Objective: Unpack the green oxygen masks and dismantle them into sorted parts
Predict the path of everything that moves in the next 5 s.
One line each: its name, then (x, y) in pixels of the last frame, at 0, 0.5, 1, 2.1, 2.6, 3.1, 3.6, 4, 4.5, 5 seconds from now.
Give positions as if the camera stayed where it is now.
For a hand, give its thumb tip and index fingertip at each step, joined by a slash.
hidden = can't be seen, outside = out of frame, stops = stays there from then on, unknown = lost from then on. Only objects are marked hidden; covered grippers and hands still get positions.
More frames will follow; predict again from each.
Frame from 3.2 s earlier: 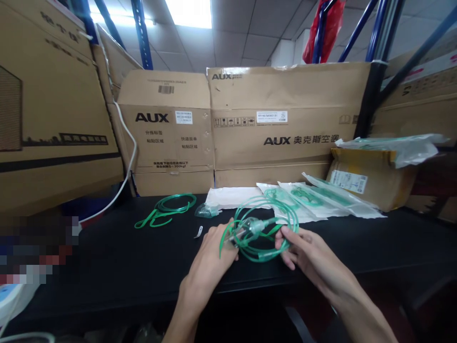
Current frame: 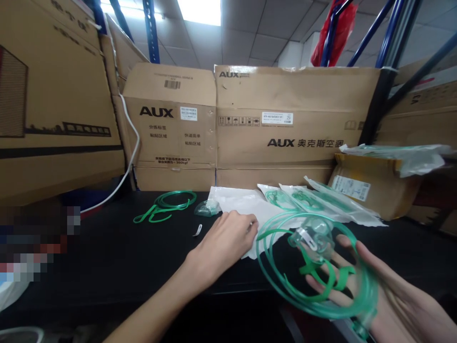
green oxygen mask with coiled tubing: (314, 261) (296, 253) (290, 254) (288, 257) (284, 257) (281, 261) (277, 267) (275, 270) (269, 282) (271, 286)
white and clear packaging pouch: (246, 217) (245, 214) (242, 213) (239, 220) (237, 220) (233, 221) (236, 224) (236, 226) (244, 234) (248, 239)
left hand: (254, 224)/(254, 238) (257, 221)/(259, 235) (260, 223)/(263, 227) (262, 237)/(274, 231) (259, 237)/(267, 227) (263, 229)/(265, 234) (274, 227)/(278, 229) (271, 229)/(273, 233) (277, 229)/(278, 235) (285, 245)/(283, 248)
right hand: (349, 239)/(342, 244) (327, 234)/(320, 243) (315, 235)/(304, 241) (278, 243)/(289, 225) (277, 246)/(291, 222) (275, 245)/(286, 238) (266, 243)/(277, 237) (284, 229)/(266, 239) (273, 238)/(278, 276) (278, 243)/(283, 279)

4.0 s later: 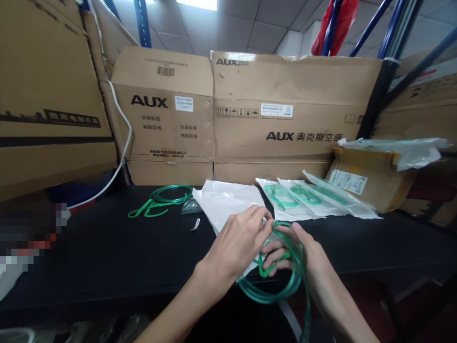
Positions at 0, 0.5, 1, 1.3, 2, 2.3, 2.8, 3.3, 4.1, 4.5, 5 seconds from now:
green oxygen mask with coiled tubing: (274, 263) (268, 274) (269, 279) (269, 268) (269, 257) (267, 258) (265, 258) (265, 250) (249, 232) (253, 235) (252, 223)
white and clear packaging pouch: (234, 219) (243, 227) (247, 232) (243, 228) (239, 226) (238, 226) (234, 228) (238, 229) (244, 235) (247, 238) (261, 242)
left hand: (270, 222)/(272, 226) (276, 222)/(277, 228) (284, 238)/(281, 240) (274, 230)/(274, 236) (271, 223)/(271, 227) (272, 222)/(272, 227) (271, 221)/(270, 226) (274, 224)/(274, 232) (277, 226)/(278, 232) (281, 229)/(281, 236) (311, 254)/(309, 258)
right hand: (284, 222)/(265, 232) (272, 231)/(276, 268) (277, 236)/(281, 271) (286, 262)/(279, 234) (303, 244)/(297, 223) (280, 255)/(277, 250) (285, 284)/(271, 264) (279, 264)/(265, 258) (288, 263)/(276, 258) (285, 257)/(271, 249) (283, 252)/(269, 255)

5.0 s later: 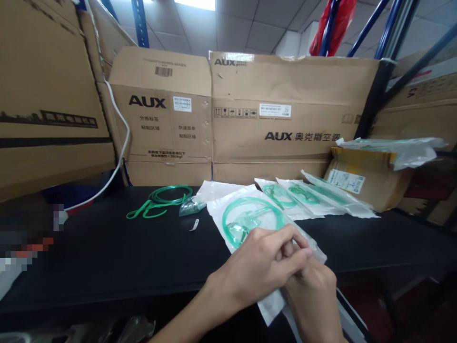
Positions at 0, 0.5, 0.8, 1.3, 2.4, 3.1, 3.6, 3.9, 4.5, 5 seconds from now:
green oxygen mask with coiled tubing: (251, 223) (247, 224) (247, 223) (237, 223) (295, 186) stops
white and clear packaging pouch: (260, 242) (260, 246) (257, 243) (246, 233) (307, 191) stops
clear green mask shell: (191, 206) (191, 206) (191, 206) (191, 206) hidden (180, 210) (208, 236) (234, 230) (221, 223) (240, 211)
small metal nose clip: (195, 225) (195, 225) (195, 225) (195, 225) hidden hidden (181, 215) (202, 202) (196, 215) (203, 190)
left hand: (310, 255)/(308, 258) (296, 249)/(296, 249) (293, 260)/(292, 263) (301, 292)/(289, 283) (206, 195)/(198, 207) (163, 253)/(171, 246) (191, 207)/(193, 211) (207, 200)/(212, 205) (200, 204)/(204, 204) (207, 190)/(208, 180)

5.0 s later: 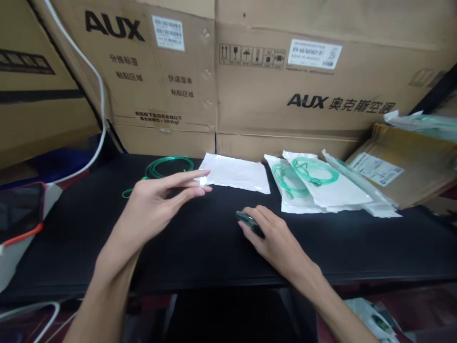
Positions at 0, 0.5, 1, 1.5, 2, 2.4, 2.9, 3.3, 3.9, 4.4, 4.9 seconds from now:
clear green mask shell: (248, 221) (250, 215) (248, 224) (249, 259) (253, 257) (251, 255) (253, 273) (253, 270) (247, 266) (250, 275) (245, 266)
small metal nose clip: (202, 181) (226, 194) (224, 206) (232, 234) (234, 232) (238, 229) (249, 245) (248, 242) (242, 242) (245, 249) (244, 247)
left hand: (207, 185)/(209, 167) (229, 207)/(234, 189) (228, 217)/(233, 202) (239, 249)/(242, 230) (239, 247)/(235, 231) (243, 246)/(240, 243) (246, 258)/(246, 253) (250, 254)/(245, 251) (240, 252)/(242, 248) (242, 265)/(247, 251) (241, 258)/(244, 246)
right hand: (243, 221)/(239, 211) (243, 218)/(242, 212) (246, 227)/(241, 219) (239, 252)/(236, 257) (241, 258)/(233, 242) (242, 255)/(239, 221) (259, 255)/(260, 258) (254, 254)/(253, 254) (243, 278)/(248, 248) (246, 269)/(250, 252) (244, 263)/(244, 258)

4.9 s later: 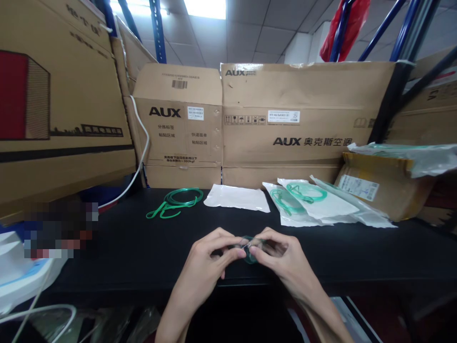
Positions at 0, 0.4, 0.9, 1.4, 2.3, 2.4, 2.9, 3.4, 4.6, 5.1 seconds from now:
clear green mask shell: (249, 251) (249, 252) (248, 253) (249, 254) (249, 257) (249, 257) (254, 260) (253, 266) stops
small metal nose clip: (248, 245) (248, 248) (249, 251) (249, 252) (250, 255) (250, 255) (255, 258) (253, 266) (249, 271) (250, 272)
left hand: (246, 249)/(248, 244) (246, 251)/(248, 250) (246, 254)/(247, 255) (247, 254)/(247, 255) (246, 258)/(248, 257) (246, 257)/(248, 258) (252, 263)/(252, 256) (251, 268)/(249, 272) (244, 266)/(248, 278) (245, 265)/(250, 275)
right hand: (248, 249)/(249, 250) (249, 254)/(249, 256) (250, 257)/(251, 259) (249, 258)/(251, 261) (250, 266)/(251, 262) (250, 267)/(251, 262) (260, 265)/(263, 260) (253, 275)/(256, 272) (249, 276)/(253, 278) (251, 270)/(252, 276)

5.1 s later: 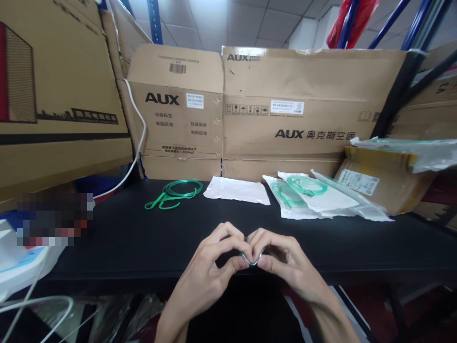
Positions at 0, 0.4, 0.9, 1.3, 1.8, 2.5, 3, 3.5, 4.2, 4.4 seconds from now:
clear green mask shell: (252, 257) (249, 257) (245, 256) (245, 255) (246, 245) (257, 262) (254, 266) (252, 265) (254, 265) (252, 241)
small metal nose clip: (252, 262) (250, 257) (246, 263) (244, 261) (248, 253) (255, 270) (254, 272) (252, 269) (254, 269) (251, 243)
left hand: (247, 255)/(252, 265) (247, 257)/(250, 260) (244, 259)/(246, 266) (242, 256)/(244, 269) (243, 253)/(248, 265) (250, 268)/(257, 257) (248, 263)/(253, 268) (246, 259)/(248, 267) (244, 256)/(253, 268) (241, 244)/(248, 248)
right hand: (254, 260)/(255, 266) (256, 255)/(252, 257) (252, 258)/(249, 264) (250, 257)/(248, 263) (250, 254)/(249, 261) (253, 281)/(266, 272) (253, 275)/(256, 281) (250, 269)/(255, 282) (253, 268)/(256, 276) (244, 252)/(245, 233)

